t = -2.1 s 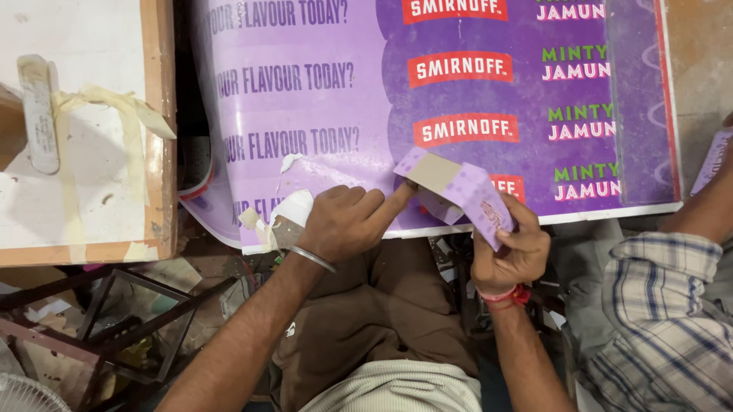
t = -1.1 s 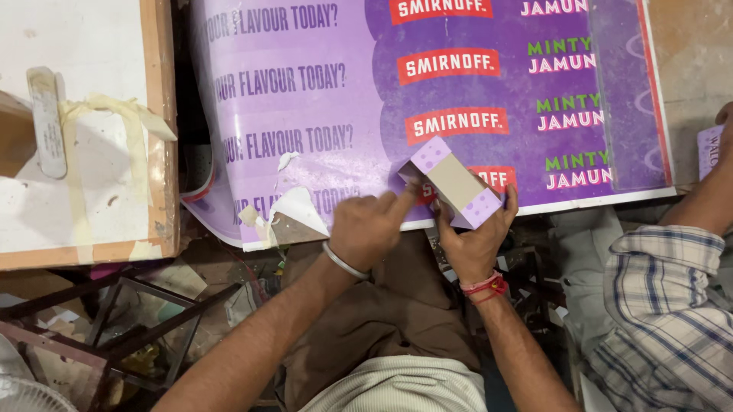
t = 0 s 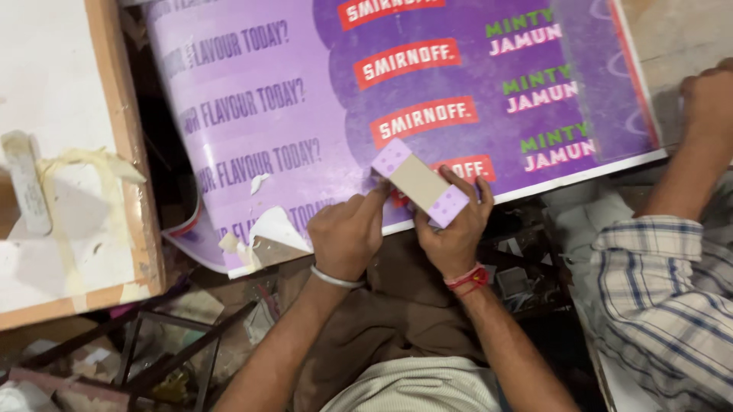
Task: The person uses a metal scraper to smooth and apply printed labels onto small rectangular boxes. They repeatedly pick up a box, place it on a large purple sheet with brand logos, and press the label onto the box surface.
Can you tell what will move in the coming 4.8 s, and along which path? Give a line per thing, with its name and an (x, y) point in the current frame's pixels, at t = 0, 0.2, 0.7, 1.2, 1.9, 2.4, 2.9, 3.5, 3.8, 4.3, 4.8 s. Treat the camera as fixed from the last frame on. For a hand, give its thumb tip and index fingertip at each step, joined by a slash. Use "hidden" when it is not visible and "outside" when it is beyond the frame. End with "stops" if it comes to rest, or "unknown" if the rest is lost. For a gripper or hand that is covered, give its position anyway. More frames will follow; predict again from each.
purple cardboard box tray: (417, 187) (402, 197) (391, 236) outside outside outside stops
purple cardboard box tray: hidden hidden hidden hidden hidden (473, 10) (473, 10) (473, 10) (473, 10) (473, 10) (440, 36)
flat metal scraper: (381, 190) (361, 184) (310, 170) (322, 166) (344, 157) (335, 153) (327, 163) (338, 179) (355, 174) (352, 179) (327, 173)
left hand: (377, 200)/(385, 181) (363, 200)/(362, 186) (317, 185)/(298, 169) (320, 181)/(307, 166) (339, 178)/(334, 165) (332, 178)/(330, 165) (320, 183)/(310, 163) (328, 196)/(321, 176) (343, 191)/(333, 181) (344, 190)/(324, 207) (321, 182)/(309, 174)
right hand: (418, 206)/(424, 185) (415, 210)/(430, 185) (444, 221)/(428, 198) (487, 48)/(484, 12) (403, 169)/(408, 151) (408, 162)/(415, 147) (386, 169)/(393, 169) (382, 159)/(386, 161) (390, 170)/(395, 169) (389, 182)/(395, 183) (418, 93)/(430, 80)

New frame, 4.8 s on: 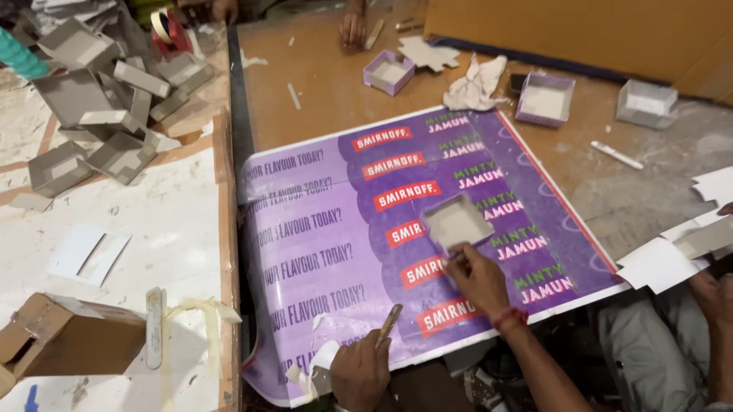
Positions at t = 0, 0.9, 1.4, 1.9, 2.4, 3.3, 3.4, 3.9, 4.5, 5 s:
purple cardboard box tray: (457, 224) (419, 309) (411, 315) (401, 318) (403, 320) (406, 321) (408, 325) (406, 324) (444, 339) (441, 337)
left hand: (385, 330)/(376, 324) (405, 330)/(402, 311) (402, 343)/(401, 338) (405, 367)/(413, 335) (386, 355)/(394, 323) (404, 377)/(408, 348) (400, 371)/(402, 344) (425, 375)/(424, 354) (415, 352)/(409, 346) (410, 354)/(408, 335)
right hand: (447, 259)/(453, 249) (420, 320)/(405, 273) (405, 325)/(394, 292) (397, 325)/(391, 294) (398, 328)/(391, 296) (396, 328)/(392, 296) (396, 329)/(391, 295) (395, 329)/(391, 296) (453, 347)/(473, 338) (448, 340)/(470, 337)

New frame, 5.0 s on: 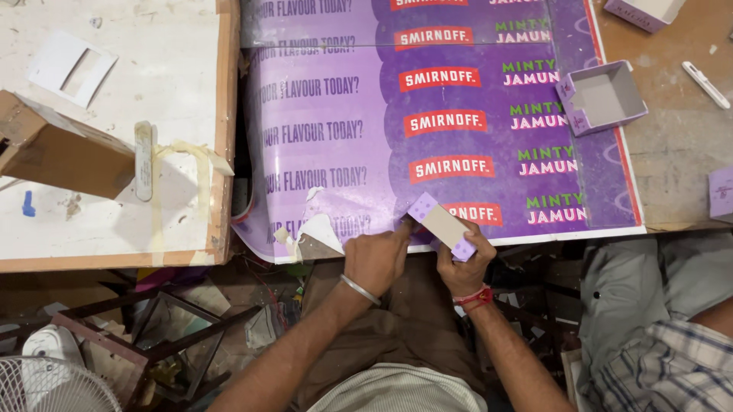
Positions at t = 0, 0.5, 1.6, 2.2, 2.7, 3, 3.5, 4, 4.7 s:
purple cardboard box tray: (441, 228) (439, 229) (436, 223) (440, 219) (443, 217) (440, 215) (449, 211) (447, 208) (433, 212)
left hand: (405, 239)/(407, 222) (397, 245)/(404, 220) (421, 243)/(422, 221) (437, 261)/(438, 240) (433, 250)/(435, 224) (436, 262)/(440, 229) (422, 255)/(426, 235) (420, 240)/(428, 210) (425, 240)/(432, 215)
right hand: (446, 234)/(470, 233) (446, 236)/(470, 233) (437, 243)/(468, 226) (449, 233)/(462, 201) (448, 228)/(475, 212) (449, 228)/(477, 216) (462, 222)/(490, 208) (459, 219)/(484, 213) (445, 217)/(472, 214)

